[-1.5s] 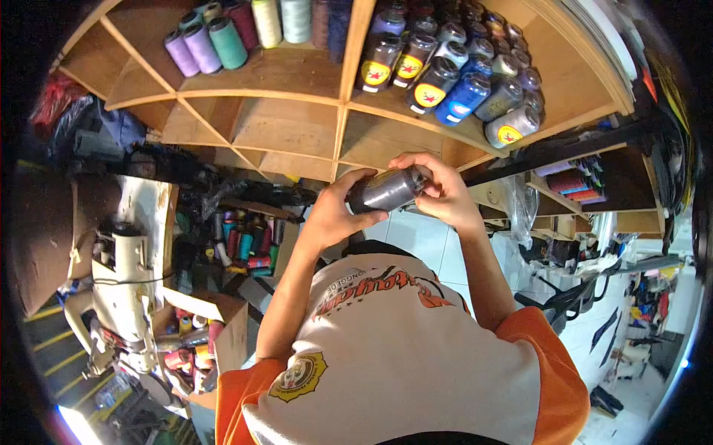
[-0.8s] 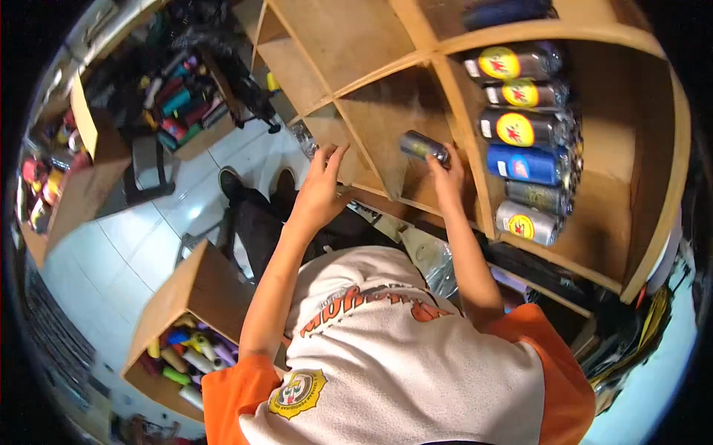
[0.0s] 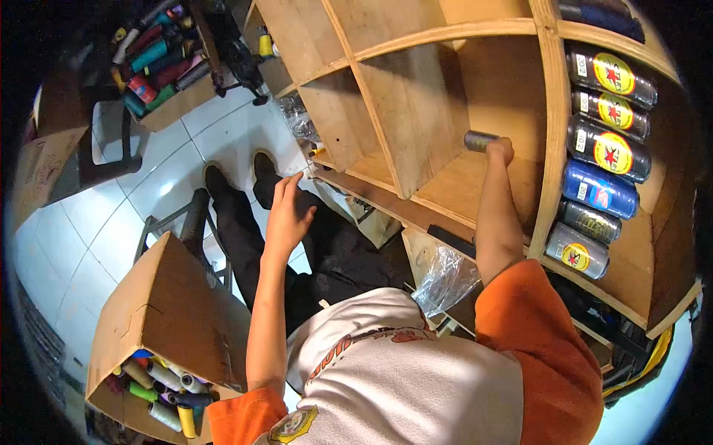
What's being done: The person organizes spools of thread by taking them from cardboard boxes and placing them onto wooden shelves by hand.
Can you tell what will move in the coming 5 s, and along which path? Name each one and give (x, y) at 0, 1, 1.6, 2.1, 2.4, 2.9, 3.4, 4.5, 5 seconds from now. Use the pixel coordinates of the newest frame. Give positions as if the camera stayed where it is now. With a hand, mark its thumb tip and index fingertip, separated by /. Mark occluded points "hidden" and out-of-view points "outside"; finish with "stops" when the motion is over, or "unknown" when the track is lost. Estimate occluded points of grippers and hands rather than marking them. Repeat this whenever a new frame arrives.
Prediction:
grey thread spool: hidden hidden hidden hidden hidden hidden (181, 45) (477, 122) (478, 122)

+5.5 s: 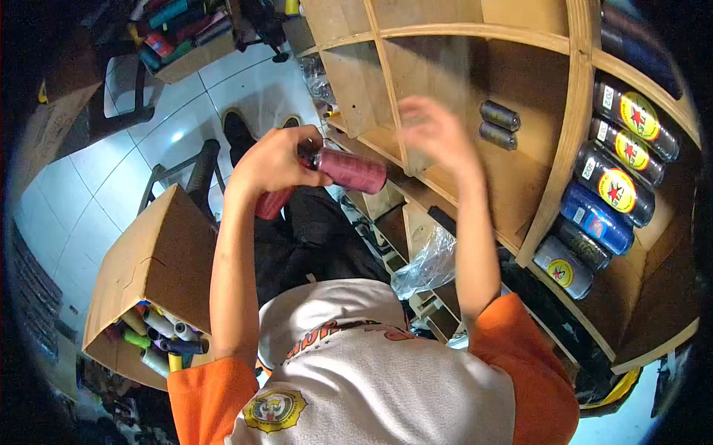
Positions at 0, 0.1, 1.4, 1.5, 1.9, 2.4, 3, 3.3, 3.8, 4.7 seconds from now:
red thread spool: (273, 201) (280, 199) (278, 204) (277, 202) (317, 173) (360, 138) (504, 75) (499, 76) (496, 72) hidden
maroon thread spool: (350, 170) (355, 161) (500, 96) stops
left hand: (326, 182)/(317, 149) (330, 175)/(317, 147) (315, 167)/(305, 130) (318, 165)/(307, 130) (313, 92)/(329, 93) (359, 165)/(359, 137) (348, 172)/(336, 108) (334, 176)/(321, 119) (320, 160)/(304, 105) unknown
right hand: (399, 137)/(402, 107) (368, 174)/(367, 128) (507, 95)/(518, 106) (506, 96)/(519, 108) (454, 78)/(459, 78) (395, 140)/(388, 99) (508, 85)/(525, 84) (508, 76)/(514, 71) (510, 78)/(519, 66) outside

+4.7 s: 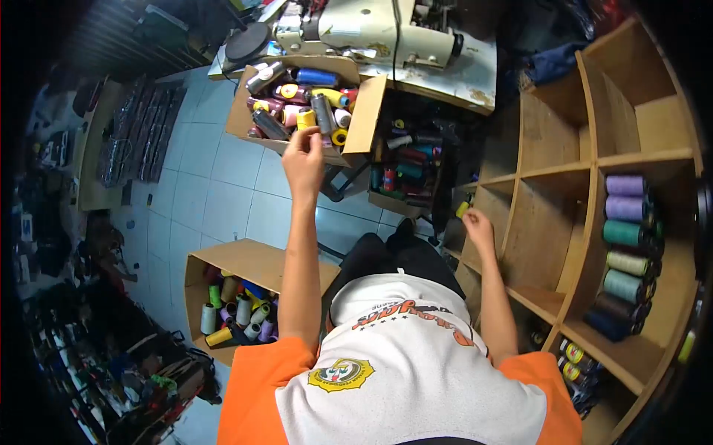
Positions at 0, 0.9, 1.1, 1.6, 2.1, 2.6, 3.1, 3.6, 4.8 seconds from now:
yellow thread spool: (306, 120) (294, 119) (293, 115) (306, 99) (418, 179) (476, 332) (515, 344) (548, 313) (545, 318)
grey thread spool with white label: (323, 113) hidden hidden (316, 78) (403, 159) (447, 288) (426, 322) (398, 333) (495, 329)
maroon thread spool with yellow label: (265, 108) (263, 97) (260, 93) (236, 82) (362, 204) (425, 327) (412, 354) (391, 358) (416, 366)
dark brown thread spool with yellow label: (271, 125) (271, 125) (272, 121) (248, 114) (333, 227) (392, 325) (385, 354) (362, 364) (381, 362)
left hand: (317, 134)/(318, 131) (268, 97)/(245, 97) (264, 90)/(244, 100) (236, 81)/(223, 88) (382, 186)/(404, 153) (434, 299)/(440, 279) (419, 332)/(425, 317) (394, 344)/(399, 329) (422, 354)/(430, 327)
right hand: (463, 215)/(464, 212) (292, 123)/(311, 86) (293, 122)/(307, 81) (309, 103)/(330, 61) (421, 190)/(407, 114) (487, 314)/(486, 303) (528, 343)/(531, 343) (557, 311)/(565, 310) (505, 329)/(511, 324)

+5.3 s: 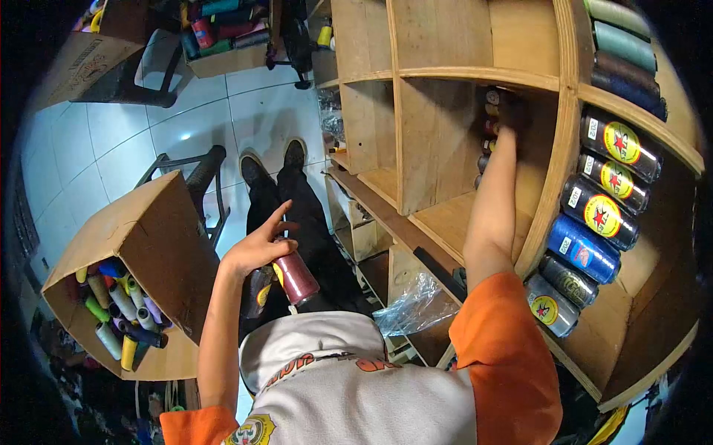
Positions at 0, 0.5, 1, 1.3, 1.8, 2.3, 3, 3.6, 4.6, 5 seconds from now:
maroon thread spool with yellow label: (294, 275) (309, 255) (372, 202) (492, 127) (496, 127) (497, 118) stops
dark brown thread spool with yellow label: (258, 291) (273, 294) (308, 283) (281, 278) (277, 278) (295, 266) (463, 151) (494, 140) hidden hidden
left hand: (294, 248)/(290, 203) (304, 215)/(307, 203) (334, 181)/(318, 180) (298, 198)/(292, 193) (287, 209)/(282, 204) (297, 165)/(299, 165) (298, 161)/(300, 148) (245, 210)/(248, 199) unknown
right hand: (503, 87)/(511, 92) (463, 107)/(469, 106) (377, 203)/(368, 193) (479, 127)/(489, 126) (487, 125)/(498, 129) (435, 121)/(432, 117) (452, 148)/(457, 150) (481, 133)/(488, 146) unknown

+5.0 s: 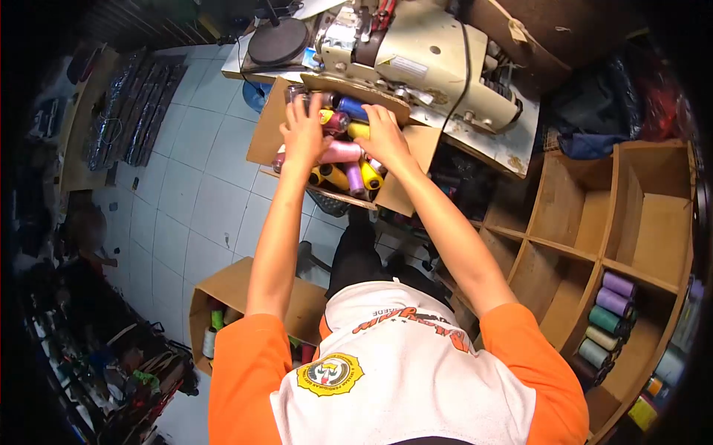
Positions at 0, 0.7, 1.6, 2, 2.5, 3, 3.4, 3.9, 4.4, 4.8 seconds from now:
blue thread spool: (353, 108) (361, 114) (469, 310) (479, 362) (506, 378) stops
maroon thread spool with yellow label: (332, 120) (330, 116) (447, 288) (463, 355) (436, 363) (428, 362) (434, 370) (459, 382) (436, 391) (486, 392)
grey thread spool with white label: (305, 145) (287, 109) (470, 339) (485, 398) (461, 395) (451, 394) (454, 406) (455, 424) (447, 416) (441, 410)
left hand: (328, 138)/(317, 99) (334, 130)/(327, 100) (438, 288)/(457, 264) (464, 353)/(470, 340) (439, 358)/(442, 349) (429, 354)/(432, 345) (437, 364)/(438, 355) (444, 394)/(446, 372) (418, 396)/(427, 378) (410, 385)/(430, 373)
right hand: (361, 138)/(369, 108) (362, 127)/(377, 112) (485, 324)/(476, 305) (484, 370)/(485, 366) (507, 374)/(511, 382) (512, 371)/(514, 379) (488, 368)/(491, 367) (460, 388)/(454, 376) (446, 397)/(450, 387) (488, 392)/(492, 396)

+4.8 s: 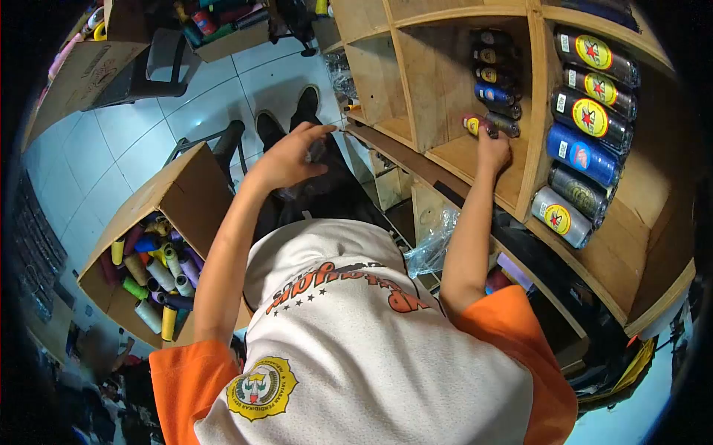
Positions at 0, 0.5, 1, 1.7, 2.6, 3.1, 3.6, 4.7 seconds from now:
maroon thread spool with yellow label: (480, 127) (494, 111) (496, 113) (496, 112) (496, 112) (496, 112) hidden hidden
grey thread spool with white label: (313, 150) (289, 148) (302, 139) (444, 123) (489, 128) (521, 113) hidden hidden
left hand: (321, 170)/(335, 128) (297, 176)/(301, 135) (317, 160)/(293, 99) (344, 168)/(326, 86) (300, 158)/(276, 90) (147, 41)/(143, 14) unknown
right hand: (482, 124)/(492, 130) (498, 106)/(501, 112) (500, 110)/(508, 116) (448, 123)/(453, 123) (488, 129)/(498, 128) (313, 62)/(316, 66) unknown

